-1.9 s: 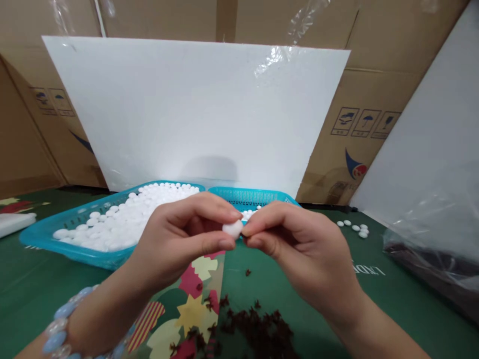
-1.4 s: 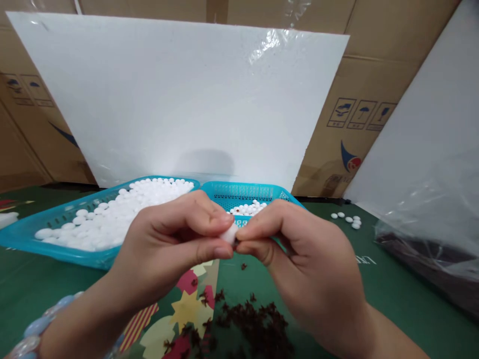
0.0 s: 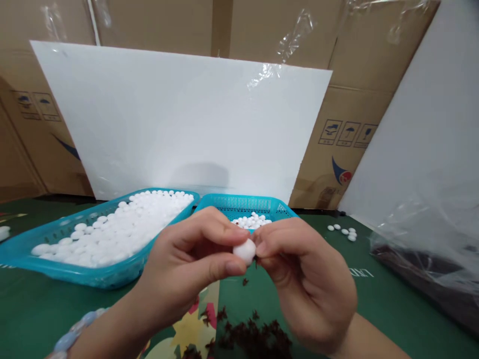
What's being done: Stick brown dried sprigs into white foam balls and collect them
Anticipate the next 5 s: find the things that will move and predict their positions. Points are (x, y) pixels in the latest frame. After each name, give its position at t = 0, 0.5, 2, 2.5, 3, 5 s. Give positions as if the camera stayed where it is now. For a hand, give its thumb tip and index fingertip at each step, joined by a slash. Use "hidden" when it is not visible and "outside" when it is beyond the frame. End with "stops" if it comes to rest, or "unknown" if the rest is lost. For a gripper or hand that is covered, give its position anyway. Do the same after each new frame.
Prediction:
white foam ball: (245, 251) (240, 237) (257, 267) (259, 267) (250, 254) hidden
brown dried sprig: (257, 260) (267, 250) (273, 279) hidden (265, 258) (266, 272)
left hand: (247, 262)/(250, 241) (240, 241)/(246, 235) (255, 278)/(276, 256) (257, 285)/(278, 280) (249, 264)/(257, 249) unknown
right hand: (267, 249)/(259, 272) (270, 235)/(268, 257) (290, 259)/(277, 301) unknown

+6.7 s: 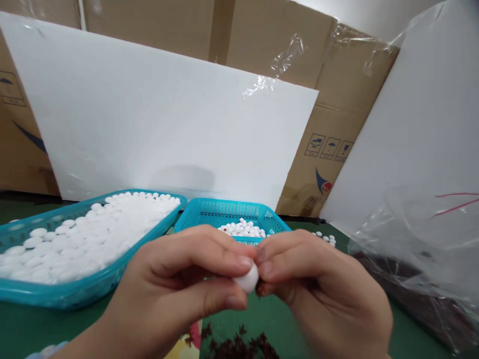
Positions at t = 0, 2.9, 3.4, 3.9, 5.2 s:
white foam ball: (248, 276) (183, 213) (178, 214) (191, 216) (222, 238)
left hand: (247, 298)/(257, 275) (187, 210)/(181, 205) (184, 224)/(184, 202) (196, 227)/(194, 211) (225, 245)/(225, 232)

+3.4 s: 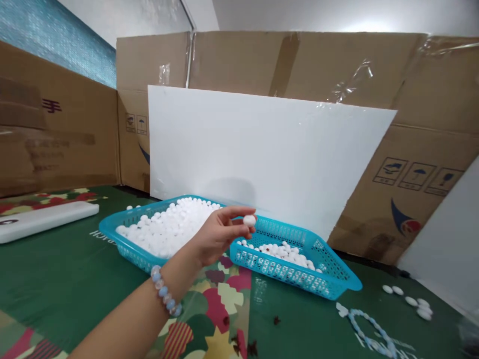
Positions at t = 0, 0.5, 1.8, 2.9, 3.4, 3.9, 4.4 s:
white foam ball: (249, 220) (260, 224) (295, 250) (310, 264) (305, 267) (295, 256) (280, 228)
left hand: (255, 229)/(254, 211) (265, 234)/(263, 220) (299, 257)/(299, 245) (317, 279)/(323, 267) (311, 275)/(306, 279) (289, 257)/(284, 252) (279, 229)/(286, 219)

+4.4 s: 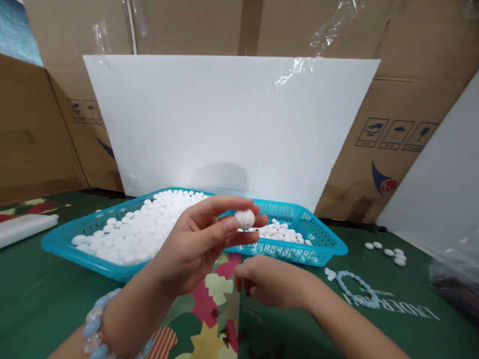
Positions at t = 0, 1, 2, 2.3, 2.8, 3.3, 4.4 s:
white foam ball: (245, 218) (285, 256) (283, 267) (270, 261) (247, 237) (247, 222) (258, 262)
left hand: (245, 218)/(251, 205) (289, 273)/(289, 243) (274, 274)/(273, 278) (267, 270)/(248, 258) (254, 241)/(246, 227) (253, 226)/(248, 211) unknown
right hand: (258, 289)/(242, 299) (275, 268)/(275, 248) (299, 268)/(284, 272) (281, 265)/(269, 270) (279, 242)/(270, 250) (277, 245)/(280, 223) unknown

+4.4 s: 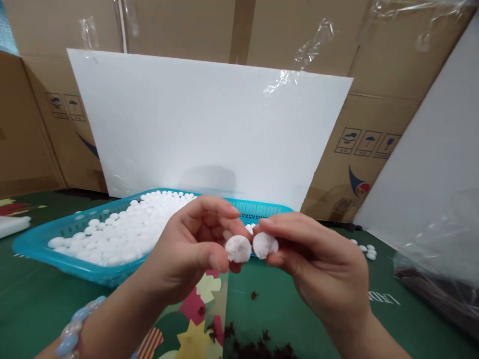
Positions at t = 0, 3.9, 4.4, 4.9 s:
white foam ball: hidden (165, 202) (204, 235) (246, 248)
left hand: (231, 263)/(233, 216) (170, 206)/(171, 199) (203, 246)/(210, 235) (252, 259)/(254, 233)

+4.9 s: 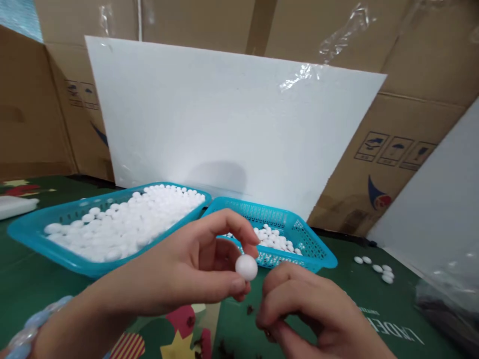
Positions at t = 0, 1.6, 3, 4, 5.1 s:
white foam ball: (246, 267) (259, 258) (295, 332) (275, 272) hidden
brown dried sprig: (268, 332) hidden hidden (290, 281) hidden
left hand: (252, 282)/(258, 250) (262, 269)/(269, 246) (300, 358)/(308, 347) (279, 295)/(273, 264) (293, 291)/(294, 264)
right hand: (285, 312)/(267, 345) (286, 313)/(270, 324) unknown

